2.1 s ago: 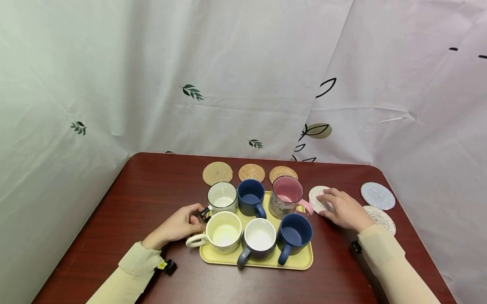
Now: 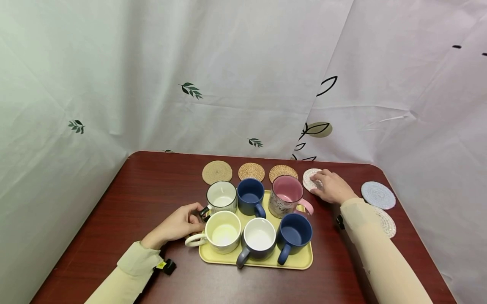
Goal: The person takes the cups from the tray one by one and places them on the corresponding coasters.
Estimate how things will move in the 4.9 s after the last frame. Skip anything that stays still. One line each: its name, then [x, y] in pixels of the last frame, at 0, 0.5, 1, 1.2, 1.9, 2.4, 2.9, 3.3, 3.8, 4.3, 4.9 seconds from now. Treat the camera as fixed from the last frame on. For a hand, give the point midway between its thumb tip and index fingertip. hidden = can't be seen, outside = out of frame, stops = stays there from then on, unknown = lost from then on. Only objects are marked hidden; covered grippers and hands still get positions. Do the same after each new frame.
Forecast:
white coaster with gray speckles: [384, 222] [384, 222] [384, 222] [384, 222] [384, 222] [384, 222] [375, 220] [375, 221] [369, 220] [347, 217] [330, 215]
right hand: [310, 186] [310, 186] [310, 185] [311, 185] [335, 201] [364, 222] [370, 227] [369, 226] [362, 225] [341, 223] [323, 221]

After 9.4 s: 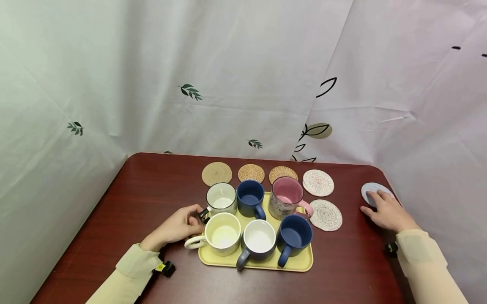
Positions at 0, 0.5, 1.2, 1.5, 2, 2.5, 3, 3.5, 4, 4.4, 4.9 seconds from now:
light blue coaster: [378, 196] [378, 196] [377, 196] [374, 195] [365, 191] [355, 187] stops
right hand: [366, 201] [371, 201] [370, 200] [367, 199] [358, 196] [349, 192] [346, 191] stops

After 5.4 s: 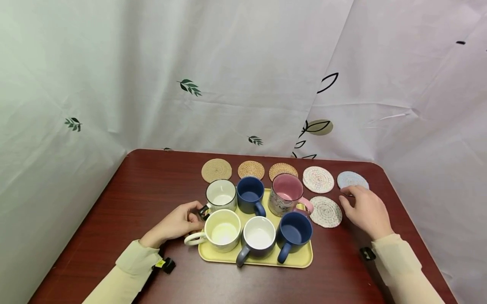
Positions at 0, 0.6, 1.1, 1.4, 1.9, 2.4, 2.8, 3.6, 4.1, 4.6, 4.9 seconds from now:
dark blue mug: [294, 231] [294, 231] [294, 231] [294, 231] [294, 231] [295, 232] [295, 232] [295, 234] [295, 235] [300, 234] [312, 233]
right hand: [342, 197] [332, 228] [302, 261] [290, 267] [282, 266] [273, 259] [276, 261] [291, 267] [299, 268] [310, 267] [324, 267]

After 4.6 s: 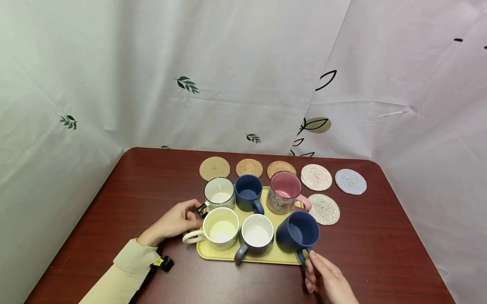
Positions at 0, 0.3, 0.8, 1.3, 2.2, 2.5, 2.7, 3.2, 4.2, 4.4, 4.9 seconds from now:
dark blue mug: [298, 232] [310, 231] [341, 218] [348, 198] [356, 175] [360, 173] stops
right hand: [308, 264] [322, 264] [351, 248] [358, 220] [367, 191] [370, 187] [371, 187] [371, 186] [377, 188] [379, 189] [341, 192]

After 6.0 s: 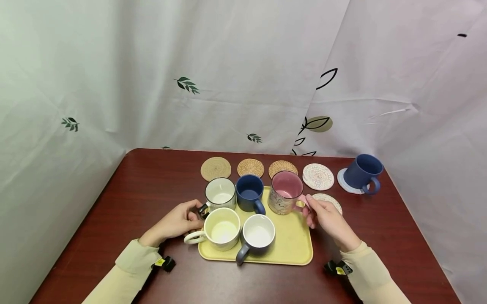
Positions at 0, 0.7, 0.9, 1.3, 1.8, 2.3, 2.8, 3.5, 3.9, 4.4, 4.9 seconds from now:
pink patterned mug: [286, 193] [286, 193] [286, 193] [286, 193] [296, 185] [310, 177] [321, 169] [325, 166] stops
right hand: [303, 208] [307, 207] [306, 207] [308, 205] [320, 198] [333, 187] [342, 180] [346, 176] [346, 177] [344, 177] [347, 180]

